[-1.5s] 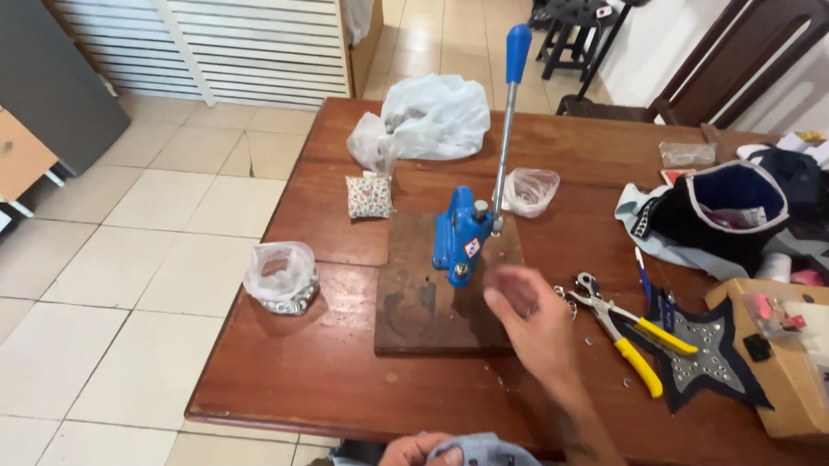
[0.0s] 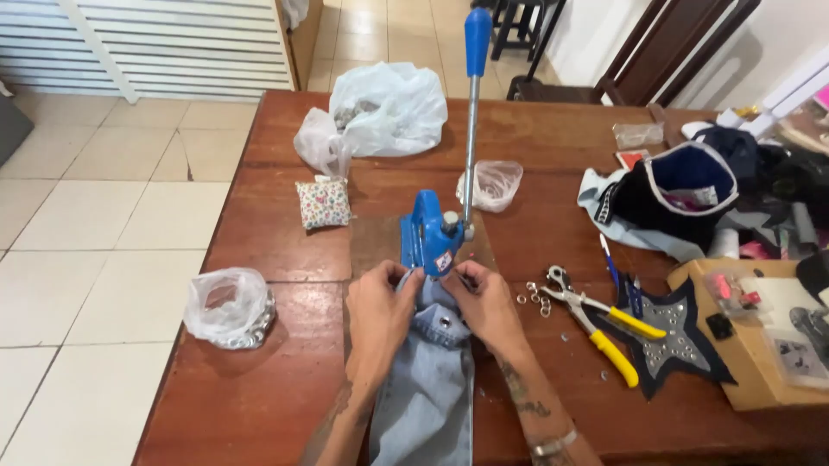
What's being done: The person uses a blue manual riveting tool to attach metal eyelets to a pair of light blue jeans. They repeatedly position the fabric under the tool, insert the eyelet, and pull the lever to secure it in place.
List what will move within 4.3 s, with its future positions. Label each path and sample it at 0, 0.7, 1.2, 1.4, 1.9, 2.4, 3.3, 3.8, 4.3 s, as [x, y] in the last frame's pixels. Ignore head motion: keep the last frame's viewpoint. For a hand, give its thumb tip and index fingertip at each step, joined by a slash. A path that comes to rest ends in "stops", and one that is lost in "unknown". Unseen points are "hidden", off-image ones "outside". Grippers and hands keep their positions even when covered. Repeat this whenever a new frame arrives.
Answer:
light blue jeans: [425, 382] [433, 368] [431, 364] [434, 366] [432, 377] [424, 382] [412, 386] [418, 389] [425, 366]
small metal eyelet ring: hidden hidden [480, 231] [508, 239] [498, 326] hidden hidden hidden hidden
left hand: [418, 272]/[411, 281] [440, 287]/[438, 270] [439, 290]/[434, 274] [438, 289]/[435, 274] [439, 290]/[437, 270] [439, 289]/[437, 273] [438, 294]/[436, 270] [441, 294]/[436, 265] outside/[495, 13]
right hand: [442, 275]/[445, 284] [437, 269]/[442, 283] [479, 229]/[492, 218] [507, 238]/[505, 238] [506, 331]/[500, 319] [458, 286]/[456, 284] [435, 285]/[436, 274] [433, 285]/[444, 282] [436, 277]/[477, 273]

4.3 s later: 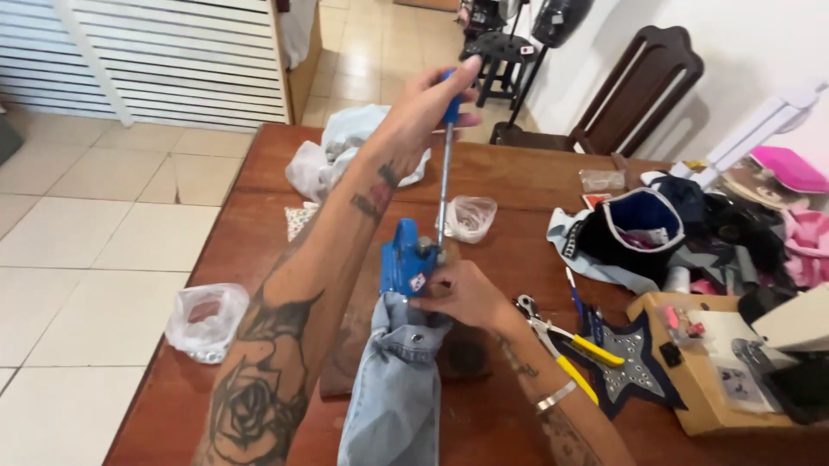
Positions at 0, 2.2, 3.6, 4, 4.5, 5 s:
light blue jeans: [395, 386] [396, 356] [396, 418] outside outside outside
left hand: [473, 62]/[467, 75] [464, 412]/[456, 445] [378, 366]/[386, 345] [396, 427]/[417, 418] outside outside/[415, 457]
right hand: [411, 303]/[450, 300] [400, 239]/[411, 236] [434, 318]/[437, 314] [462, 402]/[468, 340] [490, 450]/[496, 443] outside/[464, 419]

